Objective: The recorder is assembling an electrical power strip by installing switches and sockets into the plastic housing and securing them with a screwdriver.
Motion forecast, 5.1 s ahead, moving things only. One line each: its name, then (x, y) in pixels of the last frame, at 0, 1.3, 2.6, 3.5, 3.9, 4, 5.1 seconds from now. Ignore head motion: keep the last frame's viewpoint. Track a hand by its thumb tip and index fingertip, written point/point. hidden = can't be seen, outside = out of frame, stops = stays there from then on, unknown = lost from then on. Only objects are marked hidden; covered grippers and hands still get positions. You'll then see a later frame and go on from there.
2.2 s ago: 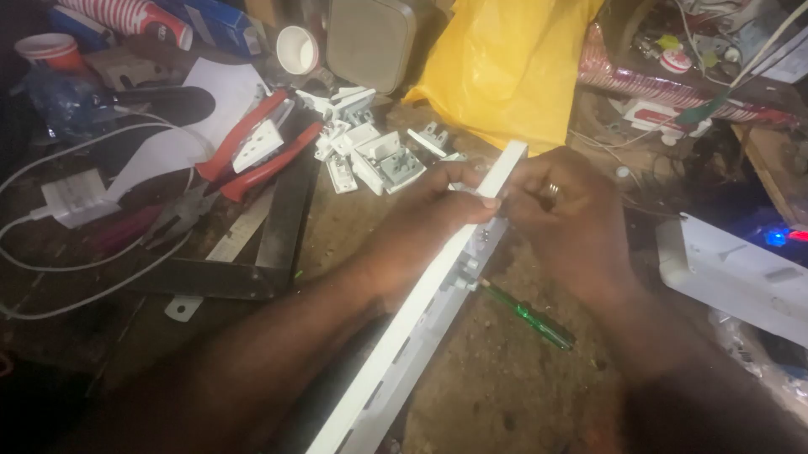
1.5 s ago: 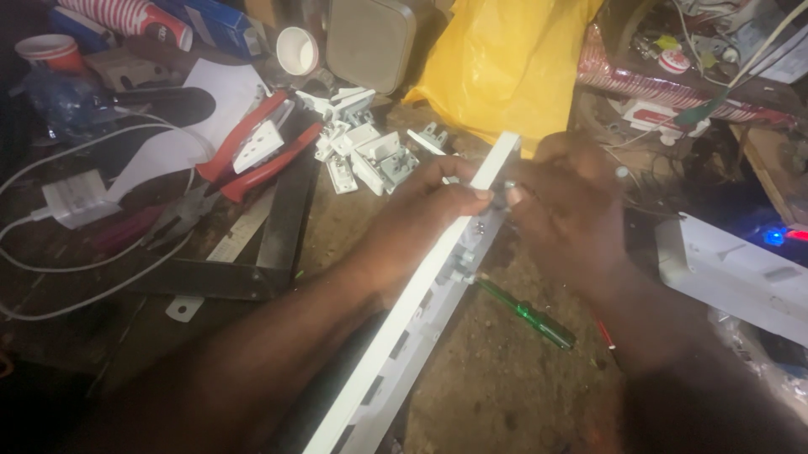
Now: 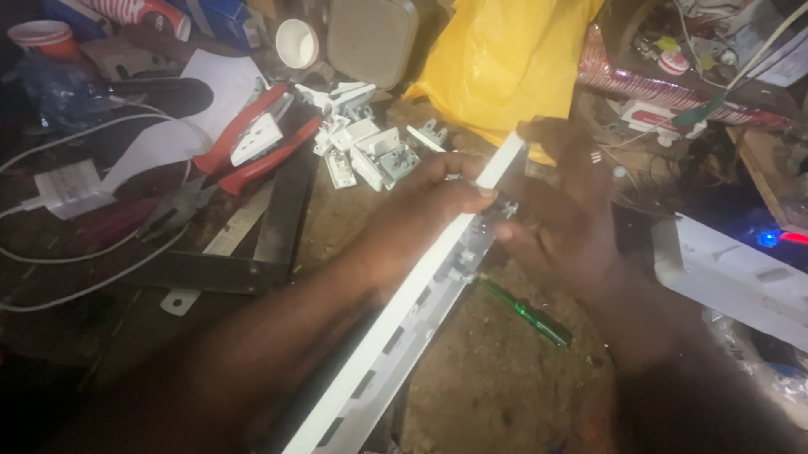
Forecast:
white power strip faceplate with sockets: (407, 305) (406, 307) (401, 314) (430, 331) (449, 345) (445, 346) (435, 358)
left hand: (481, 196)/(485, 182) (485, 204)/(494, 189) (488, 205)/(493, 193) (498, 226)/(515, 201) (542, 311)/(570, 226) (568, 359)/(595, 254) (534, 293)/(538, 218)
right hand: (486, 223)/(498, 178) (490, 220)/(498, 177) (497, 225)/(500, 188) (578, 208)/(565, 186) (591, 206)/(576, 187) (594, 204)/(578, 185) (603, 198)/(576, 204)

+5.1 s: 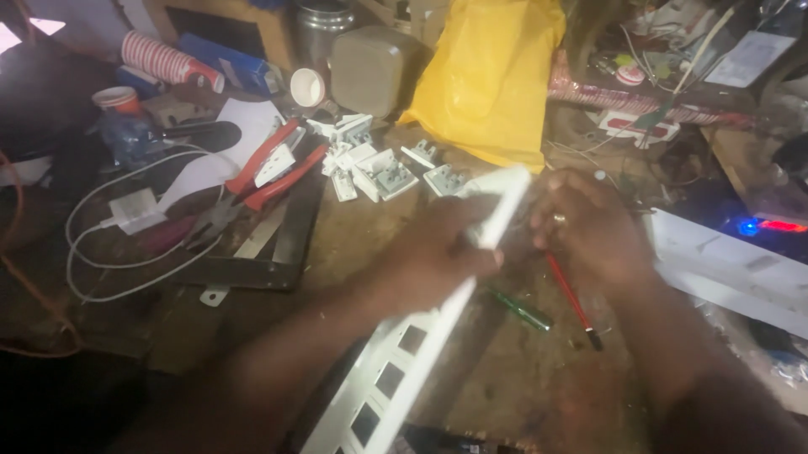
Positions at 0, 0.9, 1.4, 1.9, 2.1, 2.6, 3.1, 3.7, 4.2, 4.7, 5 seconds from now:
white power strip faceplate with sockets: (417, 325) (381, 271) (365, 292) (386, 288) (392, 287) (398, 288) (392, 293) (394, 296) (393, 302) (392, 306) (393, 310)
green screwdriver: (520, 310) (551, 186) (540, 201) (527, 196) (528, 196) (521, 217) (514, 222) (517, 220) (512, 229) (503, 235) (501, 239)
left hand: (494, 263)/(500, 204) (450, 180)/(473, 177) (413, 211)/(432, 205) (464, 192)/(482, 180) (466, 198)/(484, 182) (461, 205)/(479, 179) (458, 210)/(477, 192) (463, 205)/(477, 206) (461, 197)/(472, 203) (461, 219)/(467, 210) (461, 209)/(465, 216)
right hand: (554, 184)/(537, 192) (571, 196)/(566, 169) (569, 210)/(569, 184) (570, 214)/(568, 197) (575, 210)/(569, 199) (547, 227)/(543, 213) (536, 229)/(531, 243) (539, 227)/(536, 234) (523, 236)/(527, 219) (516, 243)/(515, 231) (510, 250)/(505, 242)

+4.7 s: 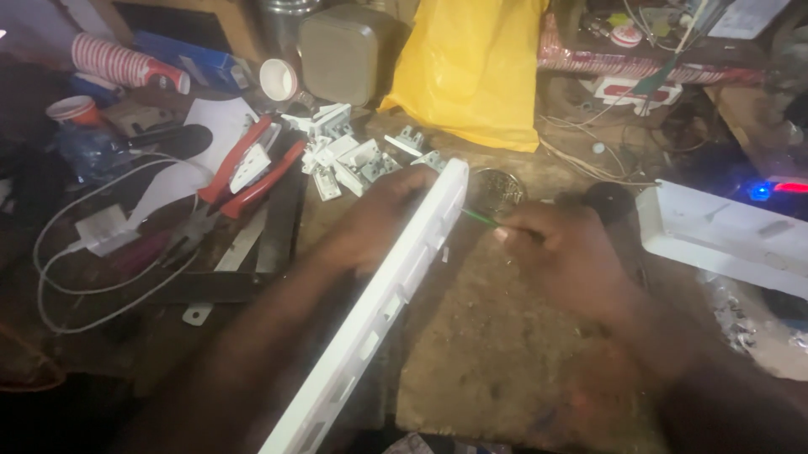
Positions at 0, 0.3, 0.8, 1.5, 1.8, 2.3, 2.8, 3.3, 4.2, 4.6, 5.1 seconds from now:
white power strip faceplate with sockets: (374, 315) (375, 318) (381, 319) (384, 321) (382, 322) (389, 322) (378, 324) (384, 323) (383, 318) (379, 320) (391, 318)
green screwdriver: (495, 224) (491, 228) (493, 230) (493, 232) (493, 235) (489, 232) (485, 234) (499, 250) (487, 252) (496, 263) (487, 259)
left hand: (443, 215)/(449, 204) (442, 203)/(448, 211) (444, 202)/(449, 212) (446, 214)/(444, 215) (447, 219)/(450, 211) (445, 222)/(445, 215) (446, 209)/(443, 217) (432, 222)/(442, 206) (441, 207)/(447, 216) (411, 243)/(448, 205) (410, 248)/(454, 212)
right hand: (505, 237)/(504, 223) (499, 244)/(494, 236) (512, 242)/(501, 244) (505, 246)/(503, 233) (509, 242)/(505, 246) (505, 248)/(502, 224) (501, 244)/(506, 264) (504, 265)/(503, 249) (501, 269)/(498, 250) (495, 278)/(505, 263) (499, 270)/(503, 276)

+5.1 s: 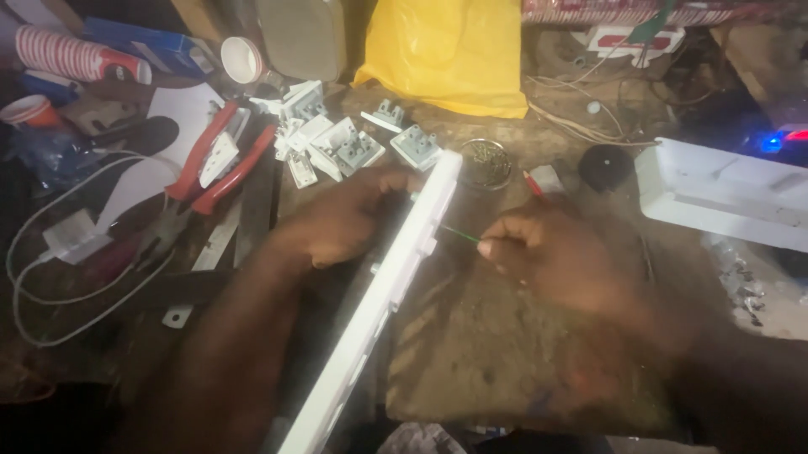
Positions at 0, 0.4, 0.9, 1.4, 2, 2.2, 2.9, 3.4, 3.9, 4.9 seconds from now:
white power strip faceplate with sockets: (371, 313) (365, 311) (364, 316) (358, 321) (377, 304) (398, 316) (425, 335) (438, 326) (443, 336) (476, 309)
green screwdriver: (472, 238) (483, 224) (476, 240) (471, 241) (513, 219) hidden hidden hidden hidden hidden
left hand: (386, 235)/(430, 192) (391, 166)/(421, 187) (420, 217)/(429, 173) (418, 219)/(434, 180) (388, 193)/(422, 160) (402, 213)/(456, 153) (458, 222)/(480, 212) (467, 230)/(482, 212) (468, 275)/(503, 191) (483, 251)/(496, 210)
right hand: (485, 250)/(490, 255) (508, 239)/(501, 224) (496, 269)/(493, 244) (487, 248)/(493, 257) (520, 239)/(526, 215) (521, 214)/(520, 193) (540, 225)/(505, 210) (573, 187)/(535, 180) (595, 207)/(572, 193) (496, 273)/(531, 200)

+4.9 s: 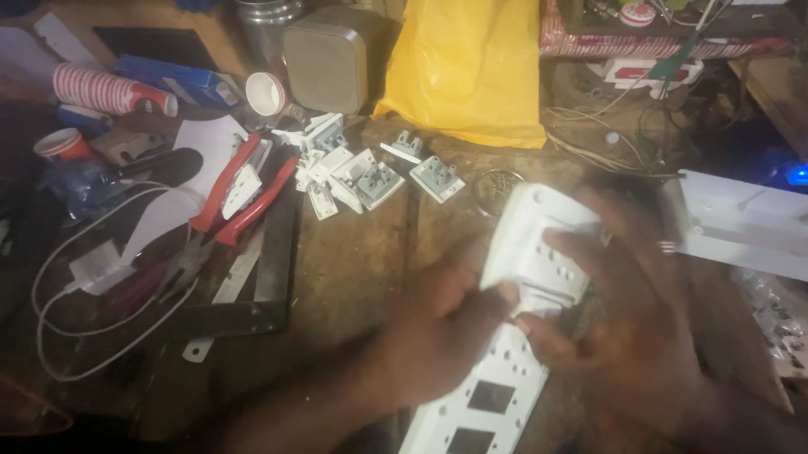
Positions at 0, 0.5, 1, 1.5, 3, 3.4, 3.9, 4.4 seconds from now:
white power strip faceplate with sockets: (502, 353) (511, 352) (520, 351) (522, 349) (509, 356) (512, 357) (506, 355) (494, 343)
left hand: (510, 292)/(521, 246) (512, 313)/(529, 262) (515, 322)/(534, 271) (520, 323)/(536, 273) (514, 305)/(517, 282) (520, 315)/(524, 283) (505, 299)/(510, 278) (488, 272)/(485, 268)
right hand: (522, 314)/(560, 239) (526, 318)/(561, 283) (527, 339)/(578, 271) (526, 342)/(561, 267) (520, 344)/(533, 306) (524, 349)/(533, 314) (547, 341)/(546, 289) (650, 225)/(636, 231)

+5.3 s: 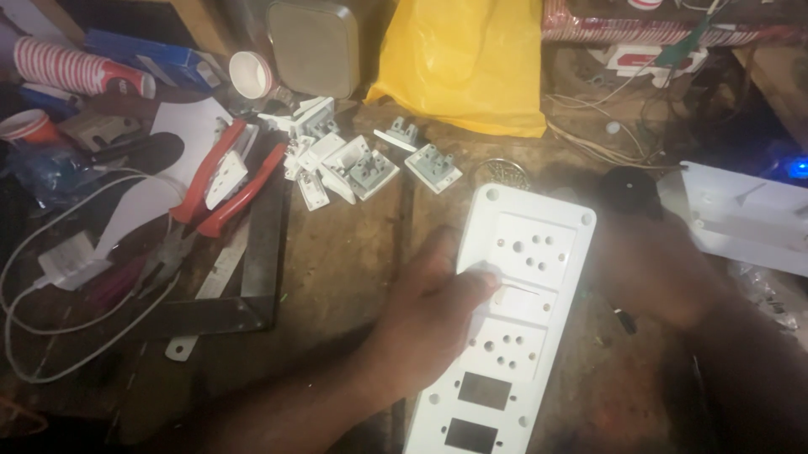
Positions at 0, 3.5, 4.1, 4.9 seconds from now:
green screwdriver: hidden (668, 252) (620, 327) (597, 347)
left hand: (490, 277)/(480, 278) (504, 292)/(509, 273) (506, 271)/(494, 266) (513, 276)/(505, 267)
right hand: (594, 255)/(596, 247) (711, 270)/(695, 259) (637, 351)/(627, 303) (637, 383)/(626, 360)

